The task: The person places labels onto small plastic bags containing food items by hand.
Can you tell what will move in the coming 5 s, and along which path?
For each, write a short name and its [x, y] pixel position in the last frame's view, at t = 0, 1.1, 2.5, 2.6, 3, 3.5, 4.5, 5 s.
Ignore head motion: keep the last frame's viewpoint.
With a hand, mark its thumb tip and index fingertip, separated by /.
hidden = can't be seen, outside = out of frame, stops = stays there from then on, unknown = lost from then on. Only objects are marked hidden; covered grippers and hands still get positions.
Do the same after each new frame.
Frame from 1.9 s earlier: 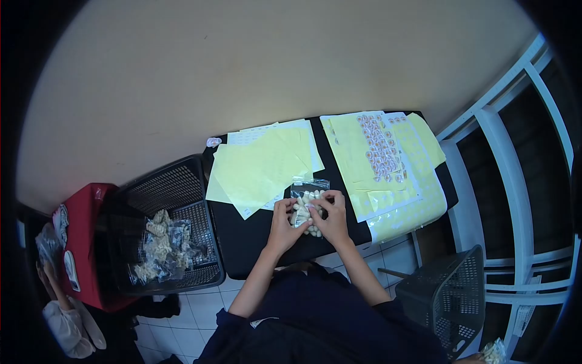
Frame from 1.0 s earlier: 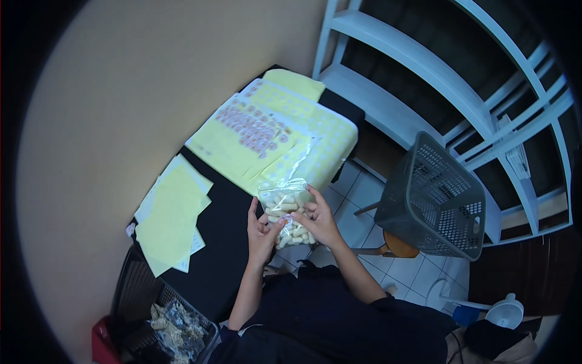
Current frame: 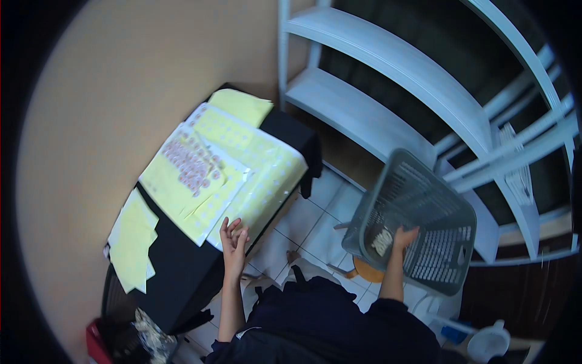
clear bag of white snacks: hidden hidden [98, 317] [102, 309] [112, 313] [104, 319] [92, 311] [93, 303]
left hand: [245, 232]/[227, 217] [170, 357]/outside [97, 312]/[97, 307] [101, 304]/[102, 300] [109, 300]/[107, 298] [103, 305]/[100, 304] [91, 298]/[90, 299] [92, 292]/[92, 292]
right hand: [403, 226]/[418, 226] [154, 310]/[149, 305] [95, 304]/[89, 292] [100, 297]/[94, 283] [105, 295]/[104, 290] [102, 303]/[99, 301] [87, 296]/[86, 294] [87, 284]/[86, 284]

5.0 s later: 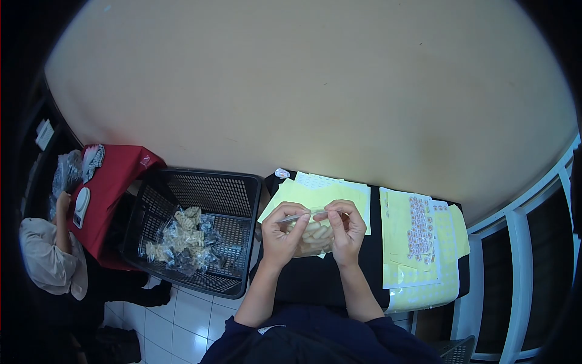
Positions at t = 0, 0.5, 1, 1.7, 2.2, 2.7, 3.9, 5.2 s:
clear bag of white snacks: [313, 235] [307, 223] [288, 252] [325, 245] [325, 245] [325, 245] [330, 255] [328, 254]
yellow label backing sheet: [318, 200] [318, 200] [318, 200] [318, 200] [310, 216] [308, 216] [311, 211] [311, 211]
small white label: hidden hidden hidden hidden hidden [295, 247] [341, 238] [329, 240]
left hand: [307, 217]/[305, 215] [289, 211]/[289, 210] [297, 252]/[294, 250] [286, 244]/[277, 233] [283, 243]/[271, 227] [290, 244]/[276, 228] [323, 250]/[315, 231] [326, 239]/[326, 236]
right hand: [330, 213]/[328, 212] [329, 206]/[335, 195] [307, 248]/[309, 248] [337, 251]/[338, 235] [295, 251]/[300, 232] [298, 247]/[299, 234] [343, 240]/[346, 240] [338, 253]/[339, 241]

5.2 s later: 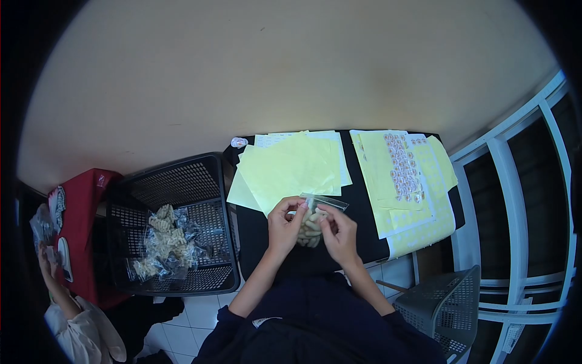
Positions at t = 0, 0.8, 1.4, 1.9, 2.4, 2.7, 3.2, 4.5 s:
clear bag of white snacks: [312, 225] [312, 221] [315, 222] [335, 224] [329, 223] [329, 223] [324, 218] [341, 228]
round pink sticker: hidden hidden hidden hidden [392, 174] [389, 166] [382, 189] [348, 236]
small white label: [308, 204] [304, 204] [299, 208] [322, 201] [323, 199] [323, 199] hidden [343, 210]
left hand: [305, 205]/[304, 201] [303, 211]/[298, 195] [302, 214]/[297, 202] [338, 209]/[321, 190] [407, 208]/[400, 185] [408, 210]/[400, 186] [371, 214]/[369, 199] [342, 256]/[349, 241]
right hand: [323, 217]/[320, 205] [312, 207]/[316, 205] [306, 213]/[316, 213] [409, 182]/[410, 176] [393, 173]/[397, 173] [392, 165]/[395, 165] [387, 186]/[385, 185] [351, 233]/[358, 212]

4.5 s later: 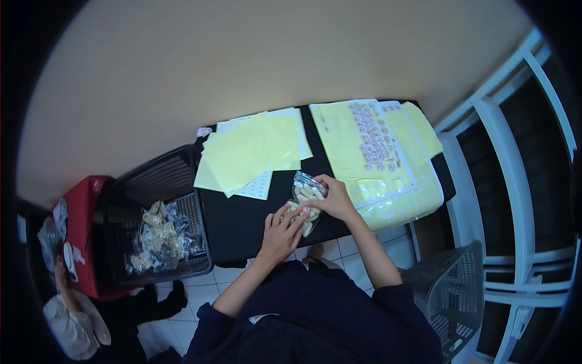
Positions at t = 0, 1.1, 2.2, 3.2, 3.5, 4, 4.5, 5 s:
clear bag of white snacks: hidden hidden [161, 235] [179, 218] [214, 213] [178, 224] [155, 233] [151, 228]
left hand: [301, 230]/[306, 214] [211, 250]/[197, 245] [160, 272]/[148, 270] [173, 196]/[174, 189] [211, 188]/[209, 181] [189, 201]/[168, 189] [169, 211]/[146, 198] [164, 205]/[138, 194]
right hand: [306, 205]/[314, 183] [273, 168]/[275, 160] [169, 239]/[164, 222] [194, 194]/[194, 188] [223, 184]/[221, 179] [193, 201]/[191, 194] [168, 211]/[165, 206] [164, 206]/[163, 200]

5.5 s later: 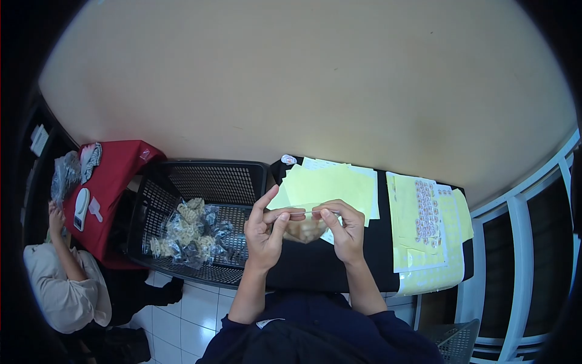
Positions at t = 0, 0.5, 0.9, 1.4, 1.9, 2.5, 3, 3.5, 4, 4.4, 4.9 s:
clear bag of white snacks: [306, 227] [344, 260] [351, 252] [351, 252] [351, 252] [351, 252] [351, 252] [351, 252] [351, 252] [351, 252] [357, 260]
yellow label backing sheet: [319, 189] [319, 189] [318, 196] [301, 203] [306, 211] [309, 219] stops
small white label: hidden hidden hidden hidden [309, 247] [334, 252] [341, 260] [340, 263] [340, 257] [345, 254] [350, 241]
left hand: [285, 213]/[273, 188] [293, 225]/[281, 209] [290, 222]/[278, 205] [301, 223]/[307, 220] [304, 232]/[306, 230] [308, 269]/[299, 275] [340, 260]/[339, 254] [340, 263]/[339, 258] [341, 253]/[339, 252] [341, 250]/[338, 238] [351, 240]/[344, 217]
right hand: [322, 212]/[316, 209] [359, 234]/[362, 226] [304, 228]/[313, 212] [307, 237]/[307, 222] [311, 248]/[313, 240] [338, 255]/[341, 254] [343, 263]/[350, 243] [341, 267]/[356, 240] [342, 262]/[353, 246] [351, 256]/[349, 255] [367, 254]/[366, 254]

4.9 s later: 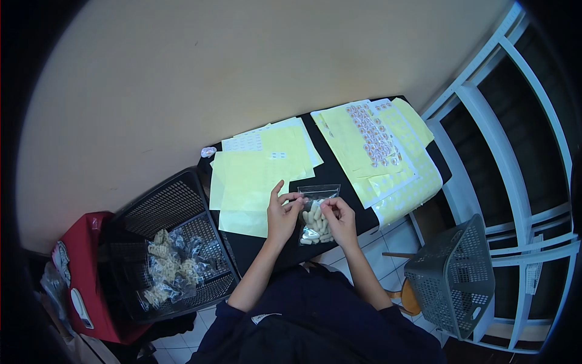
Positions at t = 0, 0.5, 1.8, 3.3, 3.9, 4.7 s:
clear bag of white snacks: [316, 217] [323, 221] [359, 200] [321, 209] [320, 207] [343, 221]
round pink sticker: hidden hidden [371, 147] [324, 204] [319, 207] [350, 227]
small white label: [303, 199] [314, 202] [338, 185] [310, 186] [309, 186] [330, 199]
left hand: [299, 200]/[282, 181] [309, 203]/[294, 181] [374, 185]/[369, 155] [321, 218]/[317, 201] [320, 219]/[319, 211] [350, 214]/[336, 200]
right hand: [323, 206]/[322, 207] [321, 203]/[325, 204] [373, 147]/[370, 145] [330, 203]/[331, 192] [324, 208]/[328, 195] [351, 228]/[362, 205]

